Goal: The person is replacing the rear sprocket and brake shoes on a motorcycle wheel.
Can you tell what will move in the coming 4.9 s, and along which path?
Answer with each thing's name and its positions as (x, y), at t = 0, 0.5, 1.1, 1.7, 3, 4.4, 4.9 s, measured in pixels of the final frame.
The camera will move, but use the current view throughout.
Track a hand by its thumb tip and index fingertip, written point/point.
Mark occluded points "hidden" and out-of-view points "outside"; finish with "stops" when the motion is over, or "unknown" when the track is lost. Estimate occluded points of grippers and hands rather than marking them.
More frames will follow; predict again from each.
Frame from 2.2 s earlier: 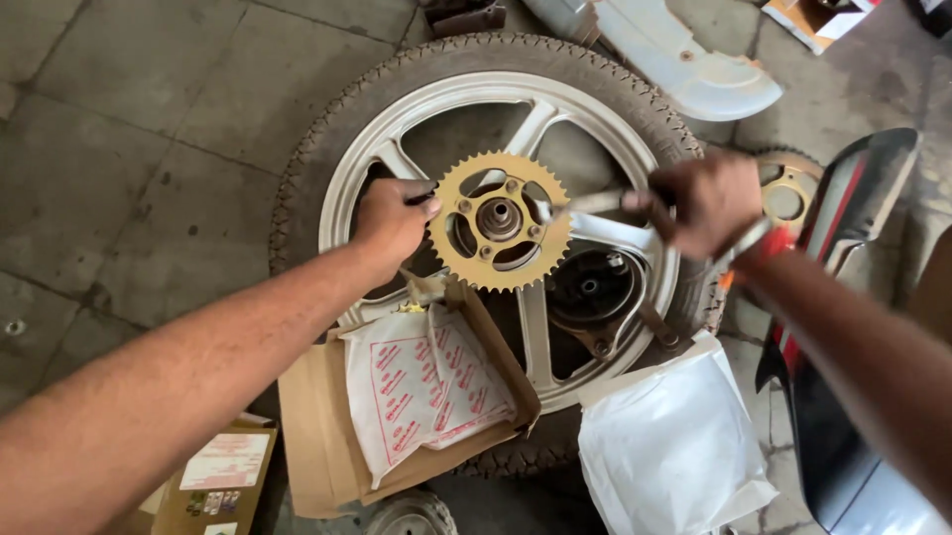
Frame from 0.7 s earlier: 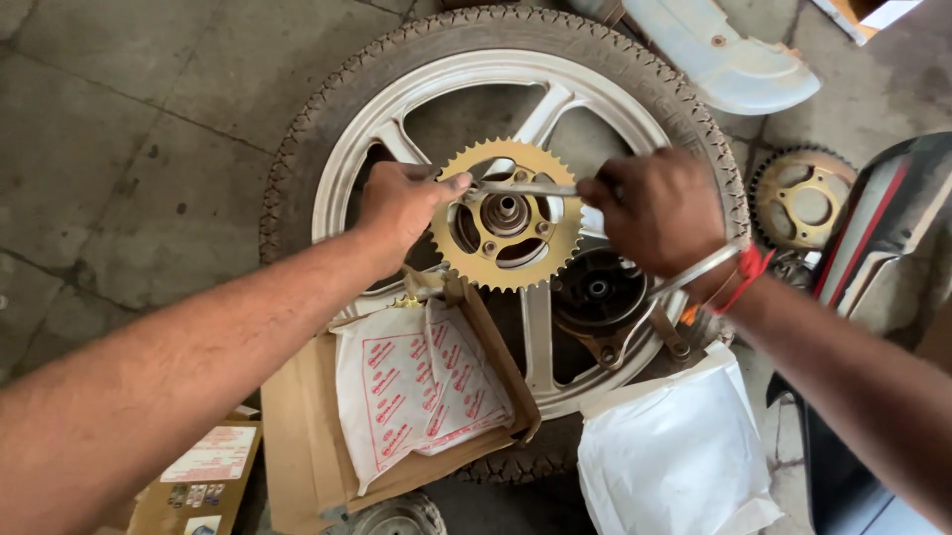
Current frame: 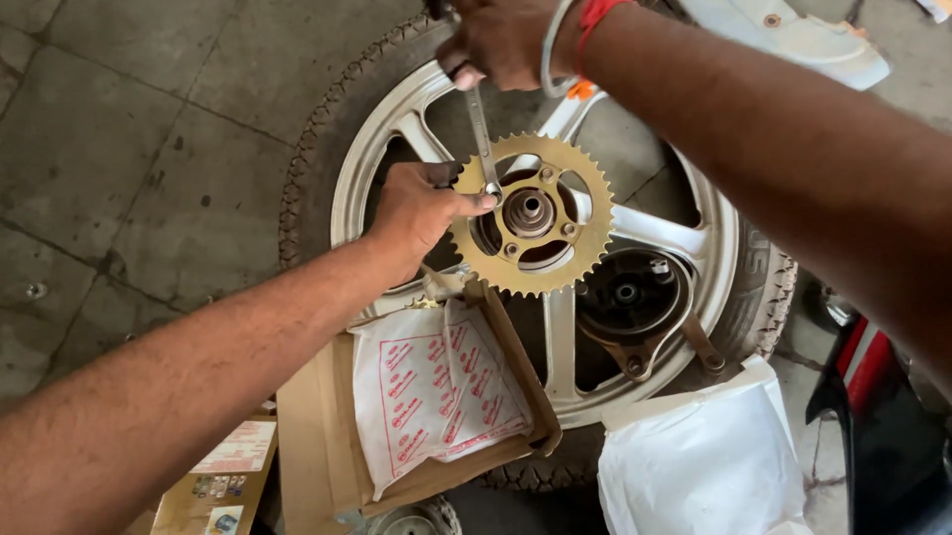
steel ring spanner: (474, 107) (476, 109) (566, 177) (491, 114) (542, 130) (543, 144) (565, 192)
left hand: (489, 203)/(482, 191) (486, 200)/(478, 190) (489, 190)/(473, 191) (480, 207)/(481, 195) (478, 200)/(474, 191) (467, 207)/(448, 189) (473, 206)/(442, 183)
right hand: (478, 66)/(462, 61) (480, 85)/(459, 81) (603, 177)/(642, 209) (480, 93)/(495, 72) (559, 100)/(589, 88) (553, 121)/(594, 113) (590, 186)/(640, 200)

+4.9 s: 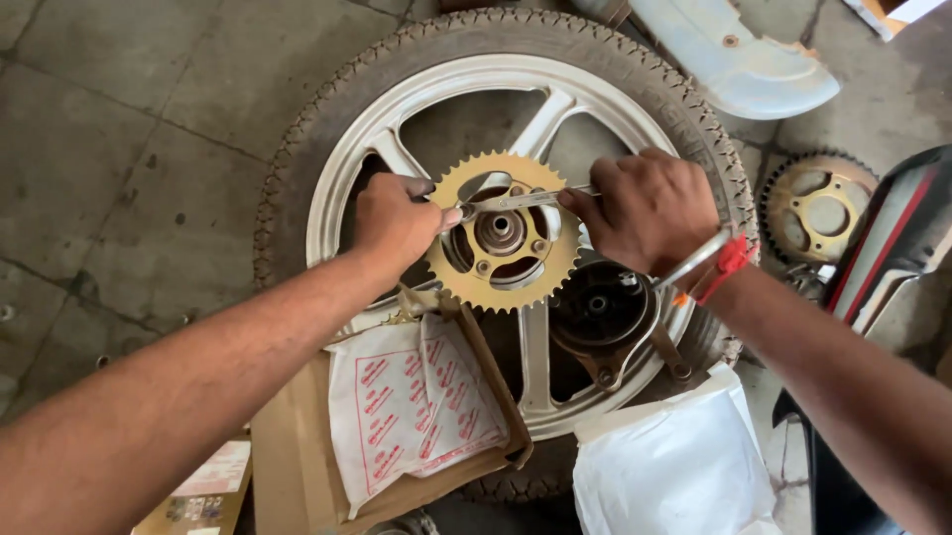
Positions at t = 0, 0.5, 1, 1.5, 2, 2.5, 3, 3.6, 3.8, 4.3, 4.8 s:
steel ring spanner: (541, 198) (538, 181) (482, 114) (439, 116) (447, 116) (450, 127) (463, 129) (457, 123) (463, 115) (463, 97) (480, 90)
left hand: (452, 212)/(421, 190) (452, 207)/(448, 203) (450, 210)/(452, 198) (432, 204)/(437, 198) (443, 205)/(403, 178) (437, 211)/(400, 181) (435, 211)/(397, 182) (497, 84)/(446, 59) (493, 18)/outside outside outside/(532, 23)
right hand: (565, 191)/(615, 204) (558, 177)/(607, 185) (484, 110)/(502, 69) (435, 112)/(429, 53) (458, 112)/(454, 64) (464, 110)/(459, 70) (490, 117)/(491, 72) (449, 46)/(432, 27) outside (658, 148)/(731, 89) (653, 160)/(736, 94)

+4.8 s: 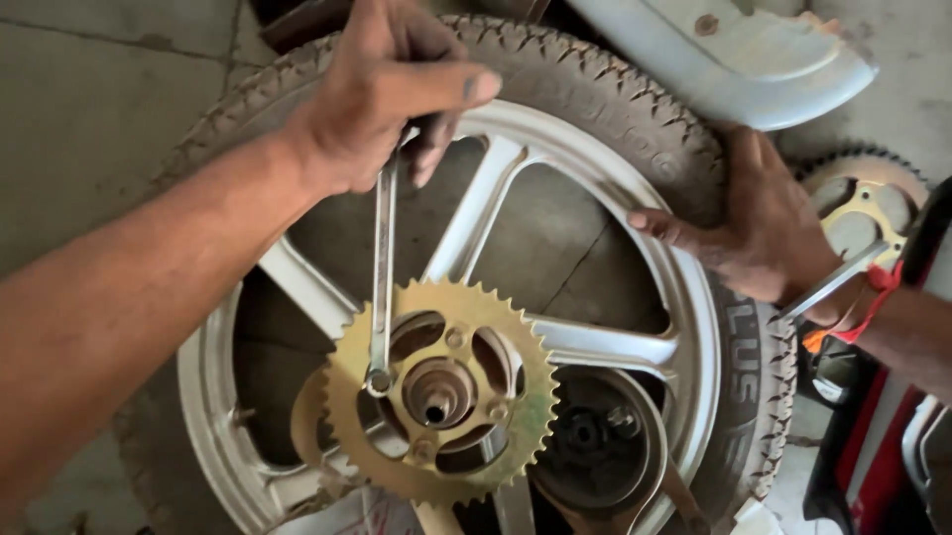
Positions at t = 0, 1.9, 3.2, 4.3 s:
steel ring spanner: (385, 238) hidden (526, 374) (508, 383)
left hand: (486, 88)/(443, 129) (358, 345)/(339, 291) (426, 395)/(351, 309) (425, 400)/(396, 384)

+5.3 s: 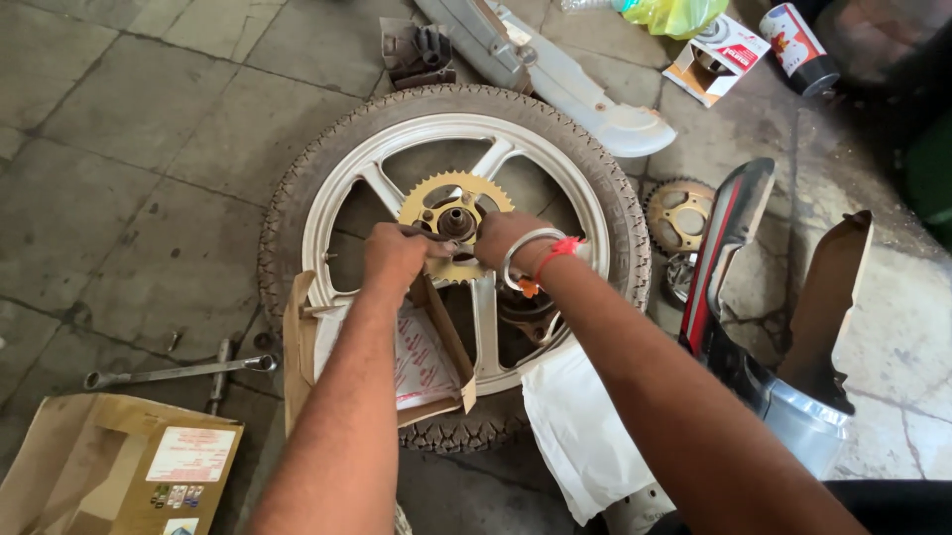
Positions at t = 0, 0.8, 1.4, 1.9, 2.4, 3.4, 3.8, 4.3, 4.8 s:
steel ring spanner: (491, 256) (484, 281) (504, 229) (504, 244) (502, 224) (503, 215) (465, 303) (505, 209) (501, 218)
left hand: (448, 244)/(432, 240) (442, 242)/(434, 235) (440, 248)/(430, 238) (436, 234)/(433, 227) (440, 243)/(436, 235) (444, 244)/(438, 234) (447, 239)/(436, 230) (447, 243)/(440, 235) (430, 235)/(427, 230)
right hand: (483, 247)/(487, 247) (463, 259)/(469, 255) (472, 239)/(483, 233) (476, 252)/(479, 249) (481, 232)/(484, 233) (484, 225)/(484, 220) (456, 266)/(467, 268) (485, 221)/(487, 223) (490, 216)/(532, 193)

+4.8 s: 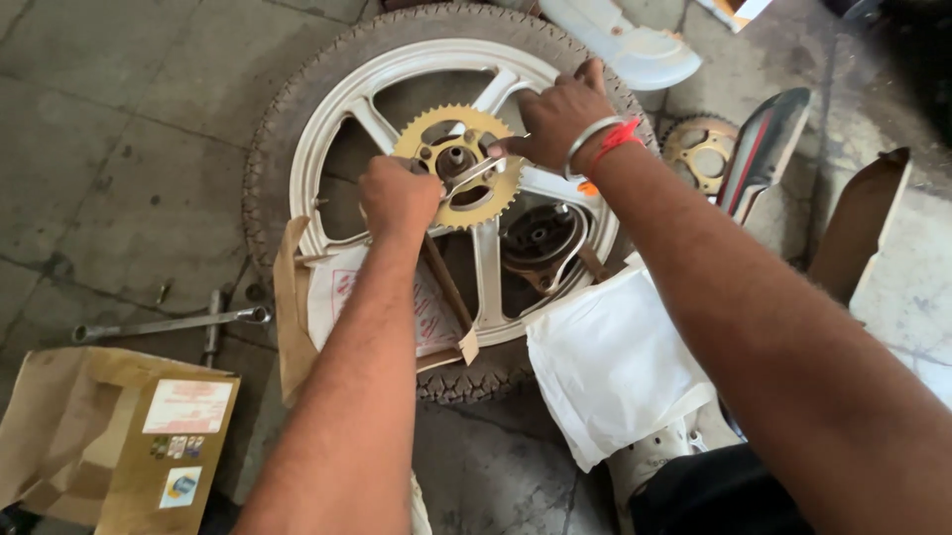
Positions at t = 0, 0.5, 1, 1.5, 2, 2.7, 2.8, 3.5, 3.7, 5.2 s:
steel ring spanner: (503, 156) (517, 187) (527, 215) (503, 213) (528, 235) (525, 236) (526, 237) (519, 237) (491, 251) (537, 145)
left hand: (424, 173)/(420, 168) (431, 178)/(425, 175) (471, 186)/(418, 198) (532, 216)/(512, 243) (555, 216)/(581, 216) (546, 222)/(577, 232) (548, 222)/(576, 234) (552, 237)/(567, 254) (526, 246)/(540, 264) (452, 193)/(450, 195)
right hand: (491, 153)/(538, 128) (520, 180)/(565, 204) (528, 213)/(560, 225) (537, 227)/(530, 222) (557, 239)/(564, 236) (564, 249)/(571, 261) (563, 253)/(569, 265) (556, 269)/(557, 282) (525, 274)/(528, 287) (532, 141)/(566, 165)

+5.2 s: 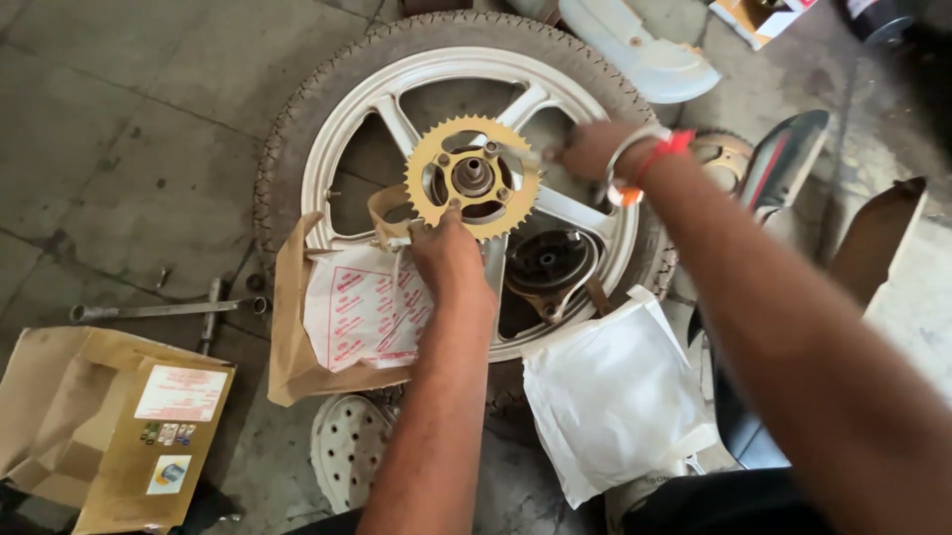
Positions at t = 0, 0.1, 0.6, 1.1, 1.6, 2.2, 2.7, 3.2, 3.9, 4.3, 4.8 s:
steel ring spanner: (547, 155) (535, 187) (572, 62) (537, 100) (506, 86) (478, 89) (505, 79) (533, 100) (558, 123) (553, 136) (569, 135)
left hand: (458, 201)/(456, 202) (459, 201)/(456, 198) (455, 174)/(440, 177) (489, 127)/(466, 119) (485, 136)/(464, 122) (495, 143)/(470, 119) (488, 140)/(460, 115) (481, 139)/(459, 118) (473, 141)/(462, 127) (682, 55)/(618, 23) (690, 83)/(650, 84)
right hand: (543, 151)/(576, 177) (532, 180)/(542, 199) (593, 53)/(558, 96) (519, 105)/(568, 102) (491, 100)/(520, 84) (467, 107)/(471, 84) (511, 98)/(514, 59) (548, 114)/(573, 81) (575, 130)/(599, 125) (627, 102)/(620, 103) (573, 139)/(585, 132)

